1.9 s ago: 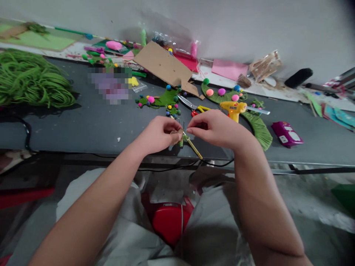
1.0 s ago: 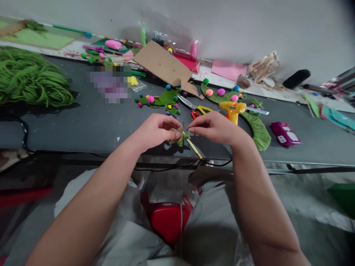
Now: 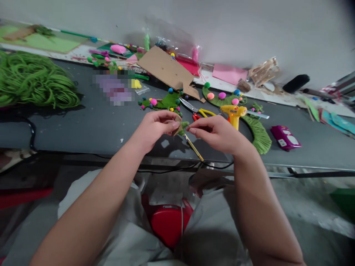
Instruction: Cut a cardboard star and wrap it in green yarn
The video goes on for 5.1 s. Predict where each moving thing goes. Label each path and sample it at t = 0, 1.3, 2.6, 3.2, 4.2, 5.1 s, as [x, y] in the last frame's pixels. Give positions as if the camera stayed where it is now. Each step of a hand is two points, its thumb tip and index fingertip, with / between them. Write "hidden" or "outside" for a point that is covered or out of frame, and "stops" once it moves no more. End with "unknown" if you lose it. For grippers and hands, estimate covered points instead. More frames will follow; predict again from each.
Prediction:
small cardboard star with green yarn: [181, 128] [184, 127] [184, 136] [184, 131] [189, 123] [185, 124]
left hand: [182, 126]/[180, 122] [186, 126]/[179, 122] [186, 134]/[191, 131] [184, 131]/[189, 129] [188, 120]/[188, 124] [185, 127]/[185, 123]
right hand: [191, 132]/[188, 136] [192, 128]/[188, 133] [193, 135]/[190, 130] [195, 130]/[194, 129] [194, 123]/[194, 123] [187, 125]/[187, 127]

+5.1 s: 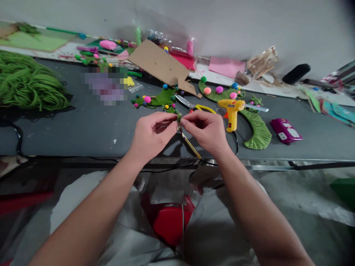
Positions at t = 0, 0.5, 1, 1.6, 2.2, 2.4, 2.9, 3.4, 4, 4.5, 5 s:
small cardboard star with green yarn: [179, 121] [178, 127] [176, 127] [175, 126] [174, 127] [175, 127] [174, 126] [175, 126] [175, 125] stops
left hand: [179, 124]/[180, 120] [179, 127]/[178, 124] [178, 129]/[178, 126] [175, 130]/[175, 130] [173, 128]/[175, 129] [175, 130]/[175, 129] [175, 129]/[176, 124] [176, 129]/[177, 124] [176, 127]/[175, 127] [176, 127]/[175, 125] [173, 121]/[173, 120]
right hand: [182, 122]/[182, 125] [181, 128]/[180, 130] [178, 129]/[177, 130] [178, 129]/[177, 130] [177, 128]/[176, 129] [177, 128]/[177, 129] [178, 128]/[177, 130] [178, 128]/[177, 129] [179, 127]/[178, 128] [178, 127]/[177, 127] [189, 119]/[188, 124]

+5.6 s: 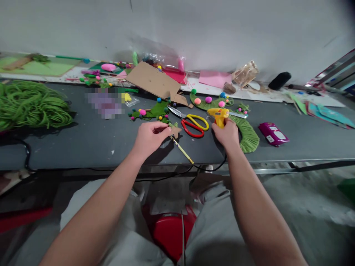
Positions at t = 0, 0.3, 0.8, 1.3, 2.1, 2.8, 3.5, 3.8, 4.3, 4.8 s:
small cardboard star with green yarn: [174, 131] [166, 128] [162, 128] [161, 129] [161, 128] [163, 131] [166, 133] [166, 133] [165, 131] [168, 129]
yellow hot glue gun: [219, 115] [204, 114] [188, 128] [187, 129] [186, 129] [217, 114] [218, 118] [218, 118] [214, 120] [214, 120]
left hand: [170, 130]/[170, 130] [161, 126]/[161, 126] [156, 128]/[157, 125] [156, 128]/[157, 126] [156, 129]/[157, 126] [157, 130]/[158, 129] [161, 132]/[161, 131] [160, 132]/[161, 131] [159, 131]/[160, 129] [165, 132]/[165, 129]
right hand: [212, 124]/[217, 123] [195, 119]/[196, 123] [180, 137]/[182, 138] [178, 137]/[183, 140] [177, 137]/[181, 139] [206, 117]/[208, 117] [210, 123]/[216, 128] [210, 125]/[216, 129] [204, 137]/[215, 143] [166, 132]/[169, 146]

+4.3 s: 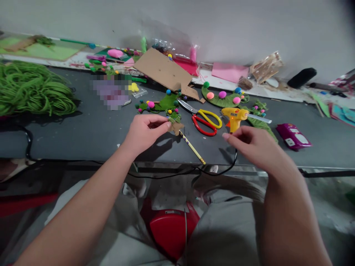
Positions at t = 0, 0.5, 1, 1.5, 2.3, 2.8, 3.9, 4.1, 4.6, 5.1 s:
small cardboard star with green yarn: [176, 126] [181, 124] [181, 123] [182, 124] stops
left hand: [170, 125]/[170, 123] [176, 127]/[176, 124] [175, 127]/[178, 127] [176, 128]/[179, 128] [177, 129]/[180, 128] stops
right hand: [220, 136]/[230, 143] [179, 127]/[181, 143] [177, 125]/[179, 143] [178, 125]/[181, 145] [180, 126]/[182, 146] [181, 127]/[183, 147] stops

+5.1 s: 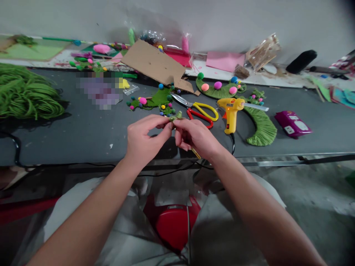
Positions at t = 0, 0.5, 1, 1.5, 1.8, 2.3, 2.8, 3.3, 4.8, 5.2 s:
left hand: [171, 125]/[173, 123] [172, 125]/[175, 122] [172, 126]/[174, 123] [168, 120]/[166, 119] [169, 120]/[168, 119] [172, 120]/[170, 119] [174, 123]/[169, 121] [162, 121]/[161, 120] [163, 122]/[162, 128] [170, 123]/[169, 122]
right hand: [173, 121]/[178, 144] [176, 117]/[178, 144] [175, 115]/[178, 144] [185, 116]/[189, 128] [175, 124]/[178, 132] [172, 126]/[180, 133] [172, 126]/[181, 134] [175, 123]/[182, 133] stops

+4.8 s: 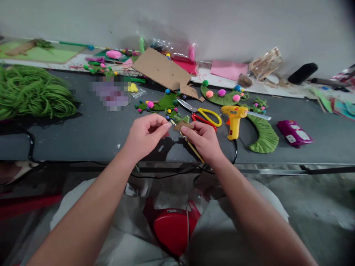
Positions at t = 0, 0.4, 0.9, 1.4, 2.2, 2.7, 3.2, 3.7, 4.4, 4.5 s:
small cardboard star with green yarn: [183, 125] [183, 125] [183, 126] [183, 126] [183, 128] [183, 126] [183, 125] [180, 123] [191, 118] [197, 115]
left hand: [171, 126]/[169, 131] [177, 127]/[175, 126] [181, 123]/[178, 129] [179, 124]/[177, 129] [178, 125]/[176, 130] [184, 135]/[176, 128] [168, 119]/[172, 122] [176, 129]/[174, 118] [172, 126]/[171, 125] [172, 127]/[171, 125]
right hand: [181, 127]/[187, 136] [181, 128]/[187, 137] [179, 131]/[186, 138] [180, 132]/[186, 139] [179, 133]/[186, 140] [182, 131]/[189, 138] [181, 128]/[187, 135] [180, 130]/[180, 130] [194, 117]/[194, 122] [199, 114]/[196, 117]

